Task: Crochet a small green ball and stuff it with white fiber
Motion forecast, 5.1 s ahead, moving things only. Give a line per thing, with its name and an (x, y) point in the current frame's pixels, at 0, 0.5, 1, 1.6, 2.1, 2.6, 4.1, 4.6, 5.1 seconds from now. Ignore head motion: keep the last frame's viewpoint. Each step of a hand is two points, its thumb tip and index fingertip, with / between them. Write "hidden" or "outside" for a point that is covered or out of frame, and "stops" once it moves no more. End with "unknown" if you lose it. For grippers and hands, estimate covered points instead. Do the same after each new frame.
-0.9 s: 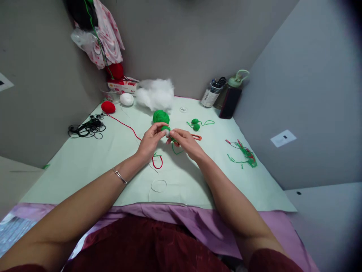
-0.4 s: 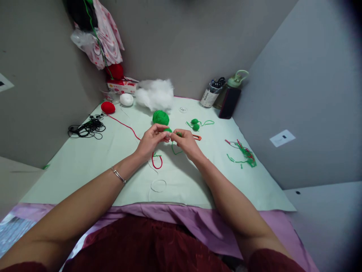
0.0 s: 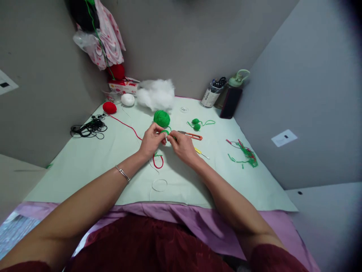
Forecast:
small green crochet ball: (166, 134) (168, 134) (167, 137) (166, 136) (167, 134) (165, 135) (136, 117) hidden hidden
orange thread snips: (192, 136) (192, 136) (192, 136) (192, 136) (192, 136) (192, 136) (192, 136) (192, 136) (184, 134)
green yarn strand: (170, 130) (175, 149) (171, 141) (176, 149) (176, 149) (175, 148) (169, 130) (191, 145) hidden
left hand: (167, 134)/(162, 132) (171, 133)/(163, 132) (168, 135)/(162, 134) (172, 135)/(163, 133) (172, 136)/(164, 132) (171, 137)/(161, 133) (142, 114)/(141, 111) unknown
right hand: (167, 137)/(170, 143) (170, 133)/(172, 140) (167, 141)/(167, 141) (169, 136)/(171, 142) (167, 131)/(173, 140) (168, 138)/(169, 142) (177, 132)/(169, 135) (245, 173)/(243, 183) (190, 133)/(187, 138)

